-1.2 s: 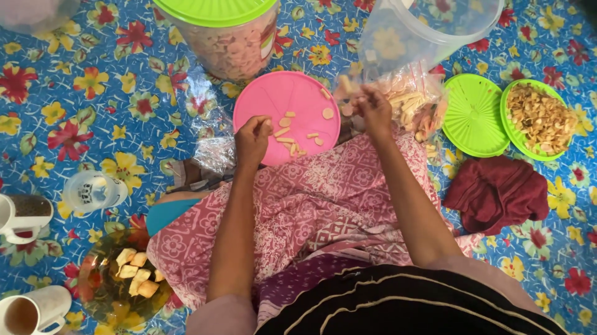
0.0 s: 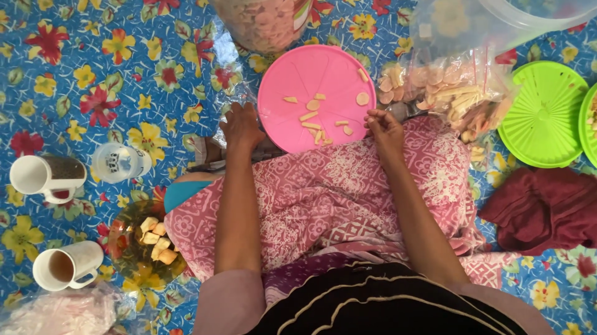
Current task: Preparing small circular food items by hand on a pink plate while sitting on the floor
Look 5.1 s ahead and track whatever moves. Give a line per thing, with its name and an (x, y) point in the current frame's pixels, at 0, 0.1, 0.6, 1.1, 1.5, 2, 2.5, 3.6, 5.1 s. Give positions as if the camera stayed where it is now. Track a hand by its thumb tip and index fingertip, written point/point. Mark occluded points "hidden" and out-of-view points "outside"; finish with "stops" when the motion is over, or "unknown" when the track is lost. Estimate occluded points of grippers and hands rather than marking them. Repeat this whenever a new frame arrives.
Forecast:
small empty clear plastic bag: hidden hidden (240, 103) (306, 128) (321, 141) (319, 131) (328, 135) (329, 143) (321, 119)
left hand: (260, 135)/(251, 113) (258, 129)/(250, 115) (255, 127)/(249, 118) (287, 122)/(291, 109) (313, 140)/(318, 129) (293, 128)/(293, 106) (328, 136)/(326, 129) (324, 143)/(320, 141) (318, 123)/(318, 110)
right hand: (369, 119)/(370, 110) (369, 118)/(370, 110) (369, 124)/(370, 115) (354, 133)/(353, 125) (331, 145)/(330, 141) (336, 139)/(335, 136) (328, 138)/(328, 136) (334, 145)/(332, 142) (348, 125)/(346, 113)

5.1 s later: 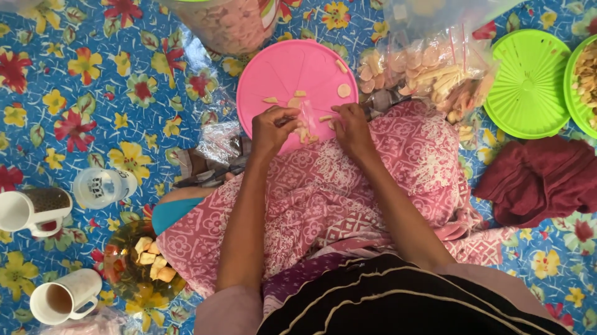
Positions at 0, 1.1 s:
small empty clear plastic bag: (304, 119) (314, 134)
left hand: (302, 124)/(300, 111) (310, 139)/(309, 127)
right hand: (334, 121)/(331, 109) (321, 136)/(319, 130)

